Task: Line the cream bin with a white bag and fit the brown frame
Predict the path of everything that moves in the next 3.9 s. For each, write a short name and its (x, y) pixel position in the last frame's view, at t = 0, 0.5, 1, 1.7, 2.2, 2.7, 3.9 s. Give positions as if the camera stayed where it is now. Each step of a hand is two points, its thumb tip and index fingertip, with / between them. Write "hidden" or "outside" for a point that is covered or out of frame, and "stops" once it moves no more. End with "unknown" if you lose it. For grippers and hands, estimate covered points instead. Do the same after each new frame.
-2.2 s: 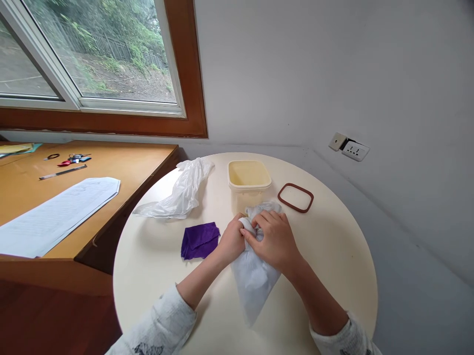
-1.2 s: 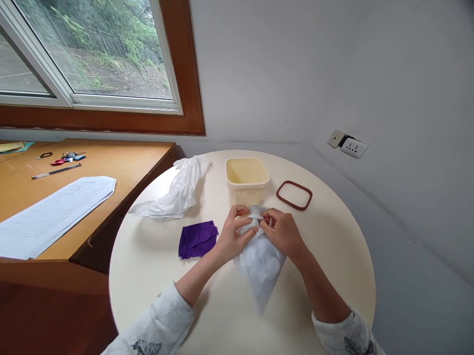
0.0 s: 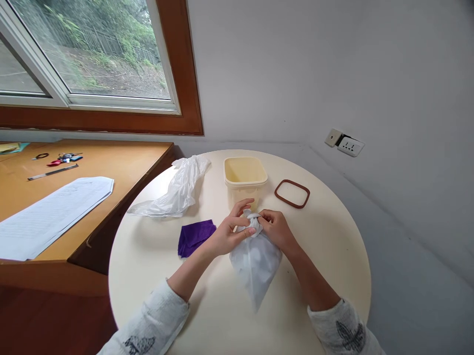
filled white plastic bag: (256, 256) (253, 254) (247, 250) (250, 263) (249, 263) (250, 261) (257, 262)
left hand: (256, 228)/(248, 241) (253, 224)/(250, 237) (239, 210)/(248, 209) (252, 216)/(258, 219) (254, 234)/(262, 227) (255, 231)/(262, 223) (249, 218)/(258, 211)
right hand: (259, 219)/(261, 227) (260, 217)/(263, 225) (252, 220)/(260, 228) (250, 220)/(246, 214) (258, 217)/(261, 215) (266, 209)/(269, 208) (263, 247)/(247, 230)

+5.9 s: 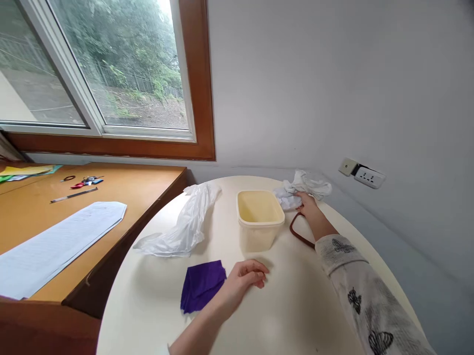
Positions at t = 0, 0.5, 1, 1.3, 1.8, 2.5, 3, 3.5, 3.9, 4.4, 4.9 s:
purple cloth: (202, 285) (202, 285) (202, 285) (202, 285) (202, 285) (213, 291) (234, 289) (251, 285) (258, 286) (256, 288) (258, 284)
left hand: (265, 276)/(269, 274) (265, 279)/(270, 277) (269, 288)/(267, 287) (267, 291)/(261, 287) (255, 268)/(246, 271) (219, 270)/(220, 265) (239, 263)/(233, 269) (247, 264)/(241, 263) (259, 282)/(250, 279) (256, 276)/(248, 281) (245, 271)/(240, 273)

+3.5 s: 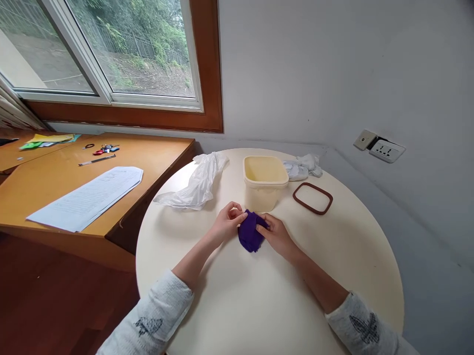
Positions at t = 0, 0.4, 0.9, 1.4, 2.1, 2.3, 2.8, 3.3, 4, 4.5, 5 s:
purple cloth: (252, 232) (257, 232) (256, 234) (258, 232) (258, 233) (258, 231) (260, 228) (267, 226) (276, 228) stops
left hand: (249, 213)/(244, 214) (258, 228)/(251, 226) (256, 223)/(249, 227) (247, 220)/(243, 222) (239, 222)/(239, 215) (238, 222)/(242, 218) (235, 221)/(242, 220) (245, 222)/(251, 215) (252, 237)/(254, 221) (249, 237)/(251, 219) (245, 219)/(246, 217)
right hand: (256, 226)/(255, 224) (258, 223)/(256, 222) (257, 223)/(253, 221) (272, 221)/(267, 217) (277, 226)/(275, 219) (279, 223)/(276, 221) (290, 219)/(282, 218) (296, 212)/(292, 211) (320, 214)/(320, 213) (316, 220)/(317, 216) (315, 213)/(318, 210)

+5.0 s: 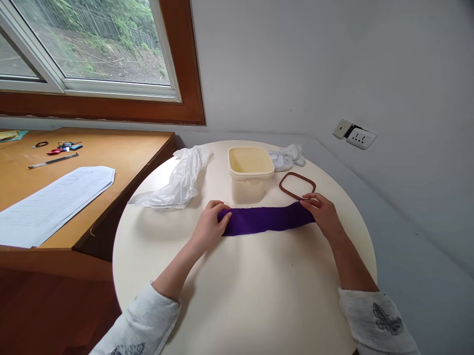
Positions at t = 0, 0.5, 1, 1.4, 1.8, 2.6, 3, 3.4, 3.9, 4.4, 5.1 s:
purple cloth: (265, 219) (235, 223) (236, 221) (236, 221) (234, 221) (234, 222) (236, 222) (246, 222) (260, 218) (249, 220) (273, 204)
left hand: (232, 214)/(232, 212) (247, 218)/(247, 226) (229, 212)/(222, 218) (224, 213)/(223, 212) (221, 214)/(220, 209) (211, 214)/(214, 211) (210, 213)/(211, 213) (210, 215)/(211, 214) (210, 216)/(212, 218) (212, 216)/(213, 218) (226, 203)/(225, 192)
right hand: (300, 202)/(302, 199) (246, 220)/(247, 202) (254, 221)/(247, 214) (255, 224)/(244, 219) (254, 225)/(243, 220) (254, 227)/(245, 223) (258, 220)/(263, 224) (268, 212)/(274, 218) (273, 205)/(276, 213) (251, 222)/(247, 217) (276, 200)/(272, 196)

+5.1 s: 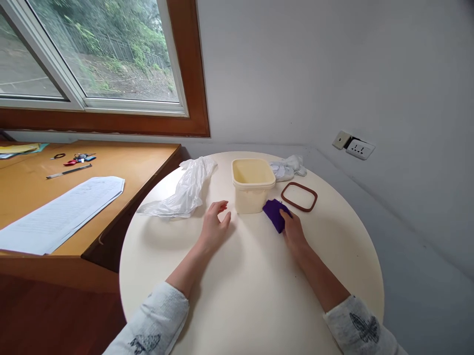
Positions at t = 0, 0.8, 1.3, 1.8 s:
purple cloth: (276, 214) (288, 233) (287, 234) (287, 243)
cream plastic bin: (253, 184) (265, 205) (263, 209) (263, 222)
left hand: (230, 212)/(229, 202) (243, 226)/(240, 214) (249, 233)/(236, 197) (256, 255)/(234, 199)
right hand: (278, 209)/(274, 206) (291, 223)/(286, 220) (288, 223)/(283, 219) (284, 228)/(281, 229)

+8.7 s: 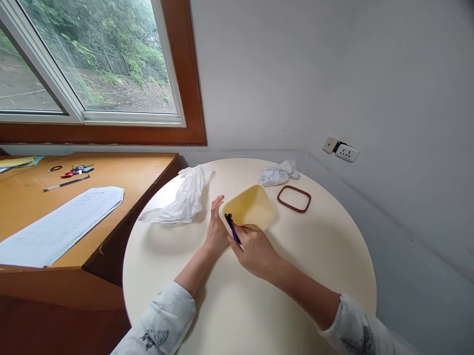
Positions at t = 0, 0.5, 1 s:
purple cloth: (233, 229) (242, 226) (248, 214)
left hand: (240, 223)/(221, 201) (243, 226)/(238, 206) (243, 225)/(239, 205)
right hand: (233, 237)/(228, 223) (241, 232)/(233, 234) (246, 225)/(241, 216)

